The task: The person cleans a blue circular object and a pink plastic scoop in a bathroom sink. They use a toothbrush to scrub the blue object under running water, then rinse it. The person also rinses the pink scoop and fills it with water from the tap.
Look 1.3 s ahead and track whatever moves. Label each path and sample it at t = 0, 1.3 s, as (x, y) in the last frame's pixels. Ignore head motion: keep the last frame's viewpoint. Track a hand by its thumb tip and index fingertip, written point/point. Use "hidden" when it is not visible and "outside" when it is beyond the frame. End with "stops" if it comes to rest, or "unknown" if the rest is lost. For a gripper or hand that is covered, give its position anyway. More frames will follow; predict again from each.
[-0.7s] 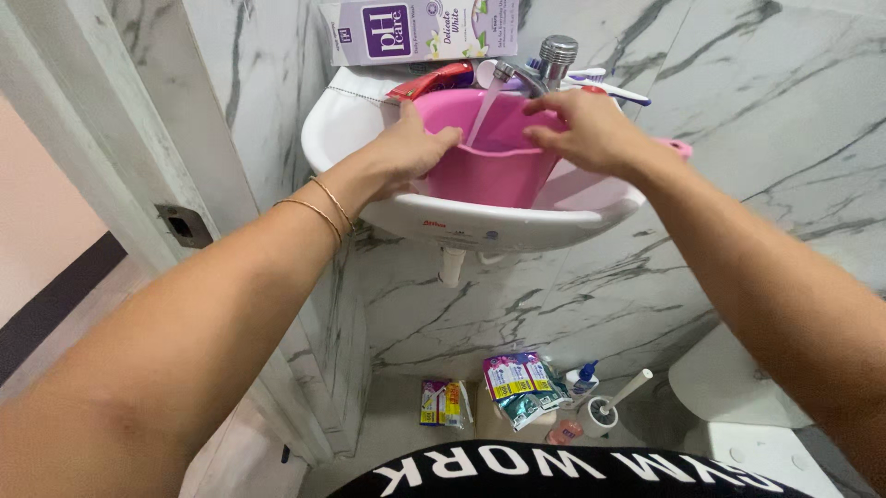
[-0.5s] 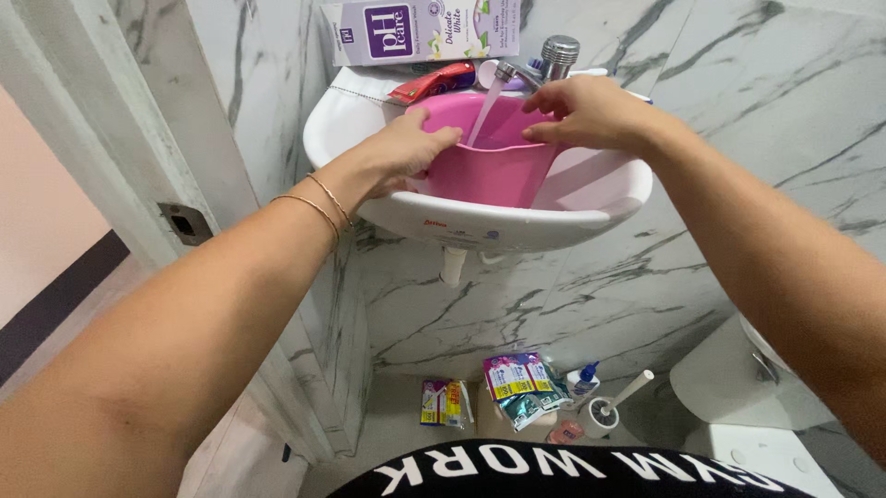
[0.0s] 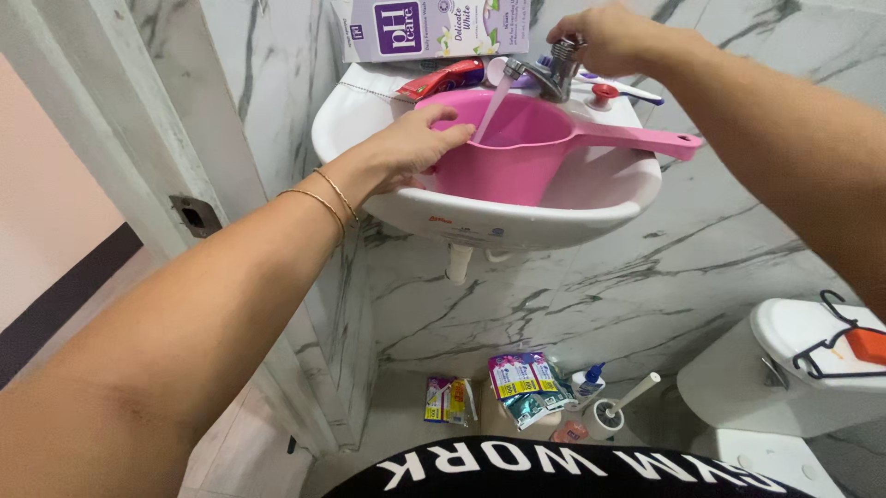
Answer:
left hand: (473, 129)/(456, 116) (451, 78)/(439, 95)
right hand: (577, 58)/(555, 37) (589, 96)/(576, 112)

